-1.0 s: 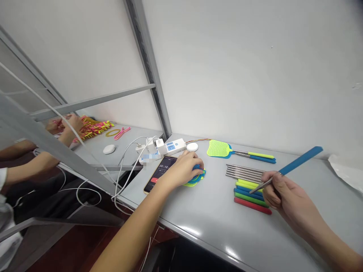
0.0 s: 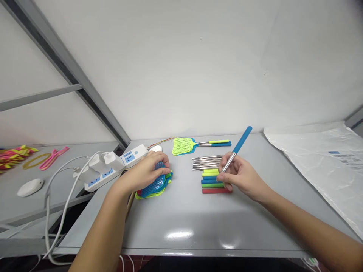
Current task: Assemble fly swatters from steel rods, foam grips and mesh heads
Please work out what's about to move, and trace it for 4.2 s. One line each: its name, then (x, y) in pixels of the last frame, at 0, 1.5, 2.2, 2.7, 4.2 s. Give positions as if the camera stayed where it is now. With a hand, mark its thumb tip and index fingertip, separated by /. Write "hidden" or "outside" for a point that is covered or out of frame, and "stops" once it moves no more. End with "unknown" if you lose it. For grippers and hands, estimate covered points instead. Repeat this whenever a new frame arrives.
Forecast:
steel rod with blue foam grip: (238, 147) (240, 146) (239, 147) (261, 145) (235, 143)
blue mesh swatter head: (155, 183) (211, 211) (208, 207) (202, 158) (179, 149)
left hand: (169, 169)/(168, 169) (223, 164)/(223, 171) (215, 159)/(216, 156) (195, 145)/(204, 144) (181, 139)/(182, 140)
right hand: (217, 177)/(224, 166) (227, 158)/(227, 165) (225, 157)/(227, 164) (237, 147)/(236, 150) (246, 143)/(248, 141)

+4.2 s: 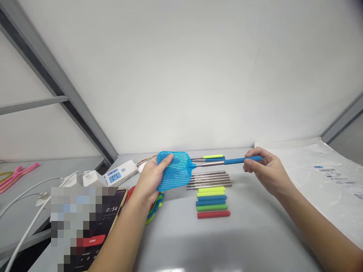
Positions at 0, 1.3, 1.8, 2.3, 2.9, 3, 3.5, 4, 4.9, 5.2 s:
steel rod with blue foam grip: (231, 161) (227, 167) (214, 185) (215, 177) (223, 181) (222, 181) (218, 176) (215, 178) (204, 175) (191, 172)
blue mesh swatter head: (174, 169) (172, 161) (156, 164) (126, 161) (151, 172) (152, 172) (106, 160) (75, 166) (29, 151) (18, 142)
left hand: (176, 156)/(177, 157) (140, 152)/(162, 149) (181, 166)/(197, 166) (151, 158)/(166, 162) (199, 173)/(213, 175) (199, 173)/(213, 174) (152, 159)/(169, 164) (187, 169)/(201, 173) (180, 167)/(196, 171) (151, 163)/(170, 166)
right hand: (243, 161)/(244, 158) (232, 172)/(229, 170) (217, 192)/(215, 190) (222, 181)/(222, 186) (222, 183)/(218, 186) (222, 184)/(217, 185) (226, 179)/(222, 182) (225, 182)/(220, 182) (227, 179)/(227, 183) (230, 176)/(230, 181)

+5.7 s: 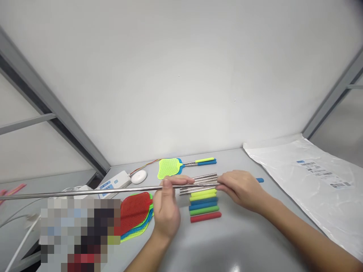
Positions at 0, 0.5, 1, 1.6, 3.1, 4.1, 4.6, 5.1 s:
steel rod with blue foam grip: (179, 187) (193, 189) (192, 187) (173, 195) (187, 192) (209, 186) (222, 190) (231, 195)
blue mesh swatter head: hidden hidden hidden outside (70, 176) (114, 171) (146, 175) (166, 176)
left hand: (164, 181)/(184, 182) (154, 181)/(174, 185) (154, 181)/(174, 184) (196, 188)/(215, 191) (200, 188)/(202, 204) (158, 174)/(165, 189) (163, 181)/(180, 181) (179, 181)/(187, 182)
right hand: (220, 186)/(223, 188) (246, 187)/(253, 191) (251, 187)/(254, 189) (237, 202)/(243, 205) (226, 202)/(237, 207) (234, 194)/(243, 198) (232, 195)/(244, 201) (228, 198)/(241, 205)

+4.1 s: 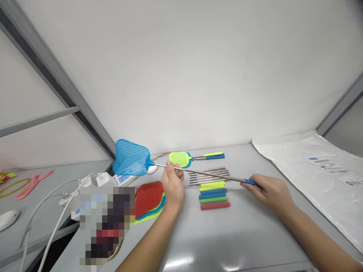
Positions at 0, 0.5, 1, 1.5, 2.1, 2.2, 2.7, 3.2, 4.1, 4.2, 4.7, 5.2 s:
steel rod with blue foam grip: (218, 177) (231, 181) (240, 185) (223, 169) (209, 156) (209, 157) (209, 160) stops
blue mesh swatter head: (132, 159) (161, 164) (178, 165) (173, 160) (178, 161) (179, 162) (179, 169) stops
red mesh swatter head: (149, 197) (149, 197) (149, 197) (149, 197) (149, 197) (149, 197) (149, 197) (149, 206) (176, 223) (178, 231) (184, 231) (184, 231)
left hand: (172, 163)/(178, 177) (178, 169)/(192, 170) (192, 169)/(198, 171) (189, 167)/(199, 168) (210, 180)/(212, 191) (214, 184)/(214, 195) (216, 187)/(215, 196) (163, 187)/(165, 185) (193, 201)/(196, 206) (199, 212)/(200, 216) (208, 209)/(200, 208) (209, 210)/(205, 205)
right hand: (243, 185)/(252, 189) (241, 186)/(253, 192) (238, 189)/(250, 196) (223, 171)/(224, 173) (205, 155)/(206, 157) (206, 155)/(206, 157) (208, 159)/(207, 159) (217, 173)/(215, 173) (223, 167)/(220, 166) (223, 166)/(219, 166) (222, 166)/(221, 169) (224, 164)/(222, 166)

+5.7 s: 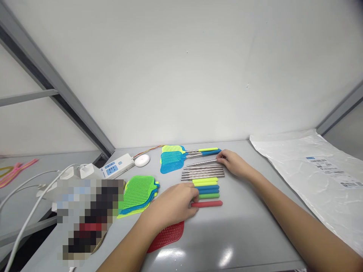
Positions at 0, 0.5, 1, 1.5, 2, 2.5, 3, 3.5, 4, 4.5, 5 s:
red foam grip: (208, 204) (208, 193) (184, 192) (184, 180) (165, 173) (186, 182) (208, 187) (207, 181) (191, 174) (185, 179) (185, 180)
steel telescopic rod: (204, 162) (225, 144) (218, 164) (205, 175) (193, 168) (206, 180) (226, 156) (221, 160) (218, 169) (204, 178) (204, 179)
left hand: (197, 207)/(197, 207) (201, 184)/(200, 184) (196, 170)/(202, 178) (197, 179)/(202, 173) (171, 159)/(180, 162) (187, 166)/(199, 172) (213, 188)/(218, 194) (214, 181)/(219, 183) (188, 152)/(196, 158) (179, 153)/(184, 163) (175, 151)/(190, 165)
right hand: (219, 159)/(218, 161) (244, 136)/(240, 139) (233, 144)/(229, 149) (222, 154)/(219, 160) (212, 170)/(211, 174) (208, 184)/(209, 193) (226, 156)/(221, 160) (212, 174)/(210, 174) (220, 165)/(214, 169) (210, 179)/(209, 183) (209, 182)/(214, 188)

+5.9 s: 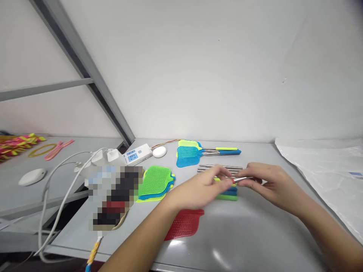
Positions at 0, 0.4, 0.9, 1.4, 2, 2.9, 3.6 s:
red mesh swatter head: (184, 223) (184, 223) (184, 223) (187, 222) (192, 234) (265, 145) (266, 144)
red foam grip: hidden hidden (189, 173) (188, 172) (189, 173) (222, 210) (220, 211)
steel telescopic rod: (239, 180) (236, 184) (187, 143) (184, 142) (186, 141) (239, 175) (240, 176)
left hand: (232, 180)/(233, 184) (241, 191)/(239, 207) (186, 141)/(196, 156) (186, 142)/(194, 155) (188, 141)/(195, 156) (237, 179)/(247, 195) (235, 179)/(244, 196)
right hand: (241, 182)/(235, 181) (237, 186)/(233, 173) (204, 224)/(199, 219) (203, 215)/(211, 218) (197, 241)/(209, 212) (262, 146)/(260, 154) (264, 147)/(261, 150)

